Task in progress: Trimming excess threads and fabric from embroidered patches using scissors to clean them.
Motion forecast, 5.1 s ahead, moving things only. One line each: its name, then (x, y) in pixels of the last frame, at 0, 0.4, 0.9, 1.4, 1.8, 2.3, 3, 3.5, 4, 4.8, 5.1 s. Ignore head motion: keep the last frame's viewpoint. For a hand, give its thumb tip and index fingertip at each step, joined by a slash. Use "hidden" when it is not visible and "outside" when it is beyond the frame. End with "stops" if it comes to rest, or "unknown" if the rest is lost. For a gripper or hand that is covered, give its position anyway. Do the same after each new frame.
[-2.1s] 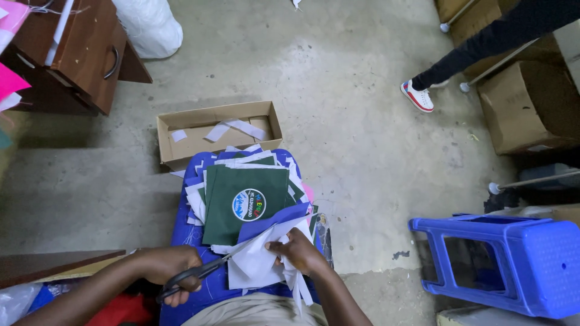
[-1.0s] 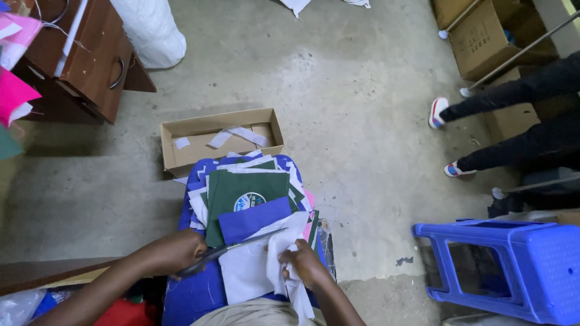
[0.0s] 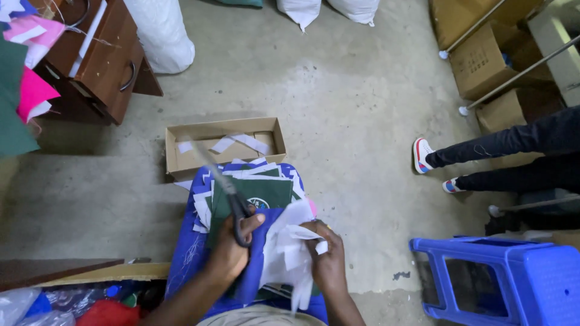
black-handled scissors: (230, 192) (234, 228) (228, 222) (255, 232) (250, 129) (271, 182) (234, 206) (233, 204) (247, 210) (241, 205) (203, 296)
blue embroidered fabric patch: (257, 249) (241, 280) (257, 269) (262, 288) (279, 269) (292, 271) (249, 239) (252, 248) (252, 254) (263, 230) (248, 240)
stack of fabric patches: (249, 195) (249, 195) (249, 195) (249, 195) (254, 208) (246, 253) (239, 288) stops
bunch of white backing scraps: (292, 254) (269, 242) (281, 268) (286, 273) (305, 272) (325, 276) (275, 241) (279, 246) (278, 243) (280, 241) (276, 239)
left hand: (259, 222)/(256, 211) (248, 241)/(245, 232) (257, 253)/(251, 243) (269, 264)/(264, 249) (257, 162)/(253, 155) (259, 199)/(258, 194) (245, 237)/(238, 230) (251, 241)/(246, 229) (252, 248)/(251, 233) (254, 243)/(255, 236) (216, 293)/(215, 305)
right hand: (305, 243)/(295, 233) (245, 252)/(273, 239) (276, 249)/(272, 240) (279, 259)/(276, 250) (304, 255)/(304, 242) (330, 255)/(320, 238) (270, 241)/(265, 224) (289, 248)/(279, 237) (278, 252)/(275, 241) (276, 243)/(278, 237) (268, 232)/(269, 228)

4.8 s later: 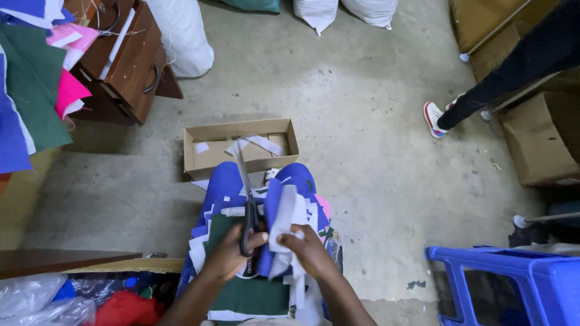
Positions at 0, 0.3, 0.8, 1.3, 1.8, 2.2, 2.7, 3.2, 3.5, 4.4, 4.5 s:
black-handled scissors: (249, 201) (211, 288) (221, 285) (234, 271) (235, 261) (212, 256) (215, 261) (209, 283) (220, 271) (232, 248) (231, 241)
blue embroidered fabric patch: (270, 226) (255, 236) (255, 235) (250, 236) (246, 234) (252, 223) (263, 228) (233, 218) (244, 217) (239, 214) (239, 211)
bunch of white backing scraps: (286, 237) (283, 236) (285, 235) (283, 234) (282, 234) (280, 247) (289, 248) (263, 235) (267, 231) (263, 237) (261, 238)
left hand: (261, 238)/(262, 232) (223, 285)/(222, 297) (206, 321)/outside (227, 299)/(224, 313) (226, 286)/(223, 303) (194, 276)/(185, 289) (177, 283)/(172, 289) (190, 320)/outside (209, 302)/(207, 318) (224, 264)/(220, 280) (225, 260)/(218, 275)
right hand: (283, 239)/(285, 234) (275, 228)/(277, 225) (276, 225)/(278, 224) (268, 232)/(277, 229) (259, 241)/(263, 239) (275, 243)/(270, 230) (284, 226)/(293, 235) (259, 224)/(276, 217) (265, 221)/(269, 223) (259, 239)/(259, 243) (257, 243)/(258, 241)

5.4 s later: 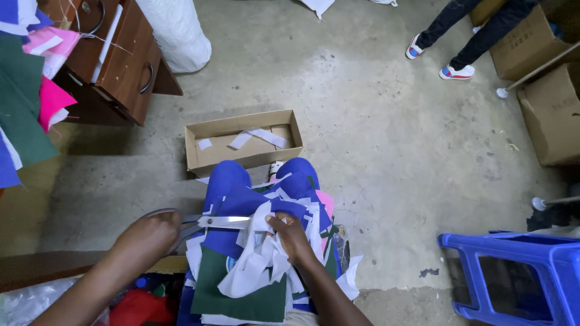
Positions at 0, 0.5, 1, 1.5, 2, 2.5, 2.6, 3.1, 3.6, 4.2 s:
black-handled scissors: (201, 222) (181, 244) (187, 229) (194, 221) (217, 221) (260, 178) (256, 179) (108, 251) (258, 257) (260, 200)
blue embroidered fabric patch: (240, 215) (238, 219) (235, 223) (244, 219) (246, 223) (255, 228) (253, 229) (132, 298) hidden hidden
bunch of white backing scraps: (256, 261) (254, 272) (253, 278) (249, 272) (249, 278) (258, 290) (257, 291) (247, 296) (274, 297) (273, 286)
left hand: (170, 234)/(170, 230) (170, 262)/(165, 267) (160, 245)/(163, 244) (164, 234)/(169, 231) (193, 230)/(192, 231) (241, 201)/(239, 183) (238, 197)/(239, 184) (93, 287)/(95, 279) (261, 289)/(252, 271) (267, 241)/(259, 234)
right hand: (270, 220)/(265, 223) (260, 238)/(265, 238) (259, 241)/(265, 243) (261, 242)/(264, 243) (264, 245)/(265, 240) (263, 265)/(259, 261) (262, 269)/(259, 266) (261, 272)/(252, 265) (284, 244)/(279, 242) (283, 239)/(283, 238)

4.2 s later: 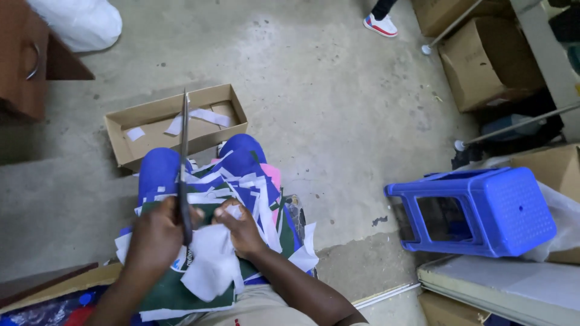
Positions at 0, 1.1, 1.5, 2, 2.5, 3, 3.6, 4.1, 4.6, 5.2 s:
black-handled scissors: (183, 177) (256, 132) (175, 145) (136, 186) (161, 189) (136, 180) (202, 222) (140, 183) (173, 179) (163, 170)
green fabric patch with round logo: (181, 267) (181, 267) (181, 267) (181, 267) (181, 267) (181, 267) (177, 207) (198, 225) (203, 226) (204, 225)
bunch of white backing scraps: (213, 261) (236, 265) (236, 229) (253, 240) (242, 259) (245, 267) (261, 242) (234, 278) (221, 276) (221, 277)
left hand: (196, 218)/(188, 212) (238, 159)/(237, 148) (195, 179)/(189, 170) (137, 219)/(125, 209) (145, 218)/(142, 204) (134, 214)/(129, 201) (213, 237)/(209, 231) (151, 216)/(141, 213) (152, 213)/(146, 197) (145, 206)/(142, 188)
right hand: (217, 213)/(218, 212) (238, 225)/(242, 213) (259, 181)/(246, 196) (254, 216)/(254, 194) (236, 213)/(247, 217) (219, 232)/(214, 232) (254, 203)/(250, 203) (207, 235)/(202, 237) (193, 239)/(196, 245) (196, 240)/(198, 245)

